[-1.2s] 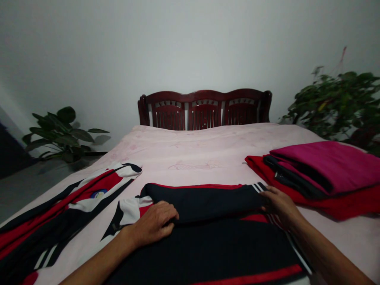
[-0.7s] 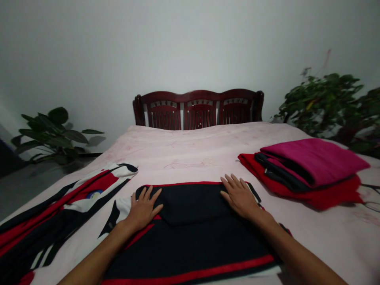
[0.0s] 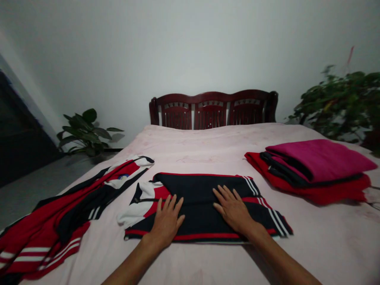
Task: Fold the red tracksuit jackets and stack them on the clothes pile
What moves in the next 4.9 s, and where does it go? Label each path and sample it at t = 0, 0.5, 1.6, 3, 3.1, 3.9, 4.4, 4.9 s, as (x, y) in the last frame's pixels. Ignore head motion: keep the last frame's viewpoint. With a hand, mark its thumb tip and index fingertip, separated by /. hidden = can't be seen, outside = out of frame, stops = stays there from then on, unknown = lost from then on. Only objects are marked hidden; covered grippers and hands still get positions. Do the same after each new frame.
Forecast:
red and navy tracksuit jacket: (201, 206) (203, 205) (203, 204) (193, 207) (192, 208) (180, 209) (178, 208) (174, 208)
left hand: (182, 214)/(182, 198) (152, 214)/(148, 201) (131, 214)/(129, 205) (236, 220)/(233, 192) (244, 220)/(240, 190) unknown
right hand: (216, 203)/(214, 190) (233, 201)/(233, 190) (233, 200)/(234, 190) (252, 188)/(249, 195) (252, 189)/(249, 196) (198, 177)/(196, 181) (201, 201)/(197, 190) (188, 250)/(190, 219)

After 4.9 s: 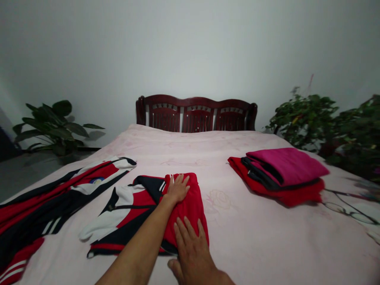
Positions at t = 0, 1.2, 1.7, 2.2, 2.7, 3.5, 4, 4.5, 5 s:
red and navy tracksuit jacket: (156, 214) (162, 216) (162, 217) (161, 218) (162, 216) (164, 213) (164, 207) (164, 209) (185, 207)
left hand: (189, 186)/(188, 177) (182, 196)/(178, 185) unknown
right hand: (167, 261)/(171, 225) (201, 200)/(199, 189) unknown

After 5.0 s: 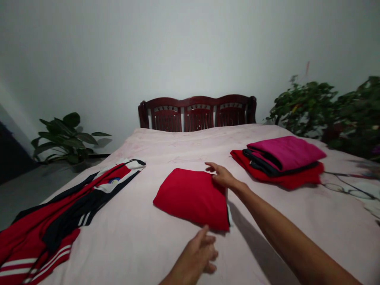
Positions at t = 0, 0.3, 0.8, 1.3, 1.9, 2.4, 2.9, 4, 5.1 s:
red and navy tracksuit jacket: (194, 198) (197, 196) (192, 195) (188, 199) (188, 200) (189, 200) (190, 199) (187, 192) (187, 192)
left hand: (211, 240)/(212, 230) (171, 194)/(169, 189) (171, 189)/(170, 187) (154, 194)/(155, 197) (163, 180)/(160, 188) (160, 183)/(159, 191) (166, 215)/(163, 217) (177, 205)/(180, 199) (170, 207)/(178, 204)
right hand: (213, 179)/(205, 165) (229, 179)/(226, 171) (217, 193)/(221, 180) (220, 185)/(219, 182) (213, 179)/(215, 185) (216, 181)/(217, 188) (220, 191)/(228, 199) (212, 195)/(207, 189) (216, 197)/(206, 190)

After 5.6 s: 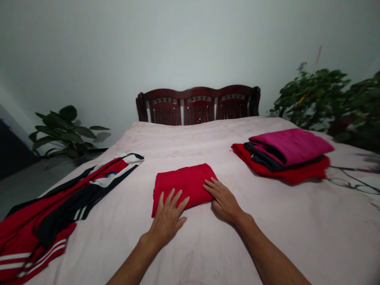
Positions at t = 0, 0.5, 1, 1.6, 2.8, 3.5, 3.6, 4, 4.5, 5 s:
red and navy tracksuit jacket: (185, 188) (186, 187) (185, 190) (186, 178) (190, 199) (189, 200) (189, 200) (188, 200) (191, 201) (192, 201)
left hand: (183, 214)/(190, 198) (182, 188)/(179, 177) (166, 183)/(151, 177) (161, 185)/(163, 173) (155, 191)/(153, 197) (154, 183)/(156, 188) (154, 186)/(155, 190) (178, 188)/(174, 178) (171, 178)/(175, 168) (171, 180)/(174, 178)
right hand: (216, 200)/(203, 187) (202, 187)/(201, 177) (210, 179)/(210, 176) (213, 175)/(208, 169) (218, 175)/(216, 182) (211, 173)/(210, 175) (211, 174)/(211, 176) (199, 181)/(201, 170) (202, 174)/(196, 167) (204, 173)/(201, 174)

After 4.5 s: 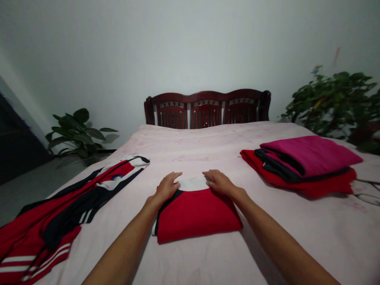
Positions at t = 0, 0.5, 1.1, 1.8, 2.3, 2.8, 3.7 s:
red and navy tracksuit jacket: (198, 211) (198, 211) (199, 212) (197, 213) (189, 174) (190, 193) (192, 198)
left hand: (177, 185)/(181, 175) (176, 186)/(180, 185) (182, 191)/(179, 190) (170, 199)/(168, 184) (159, 186)/(163, 180) (177, 188)/(180, 183) (171, 192)/(168, 191)
right hand: (209, 182)/(203, 174) (212, 181)/(209, 182) (211, 181)/(209, 183) (212, 192)/(211, 186) (221, 178)/(217, 174) (206, 186)/(199, 177) (230, 209)/(228, 209)

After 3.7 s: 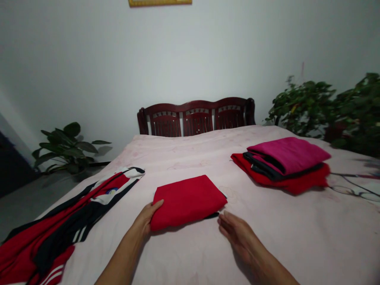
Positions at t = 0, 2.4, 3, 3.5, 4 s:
red and navy tracksuit jacket: (187, 203) (285, 151) stops
red and navy tracksuit jacket with blue badge: (68, 218) (68, 218) (68, 218) (68, 218) (49, 227)
left hand: (166, 199)/(164, 198) (179, 218)/(182, 216) (150, 219)/(152, 210) (121, 208)/(121, 195) (87, 188)/(91, 187)
right hand: (222, 210)/(221, 210) (285, 172)/(291, 166) (226, 202)/(220, 195) stops

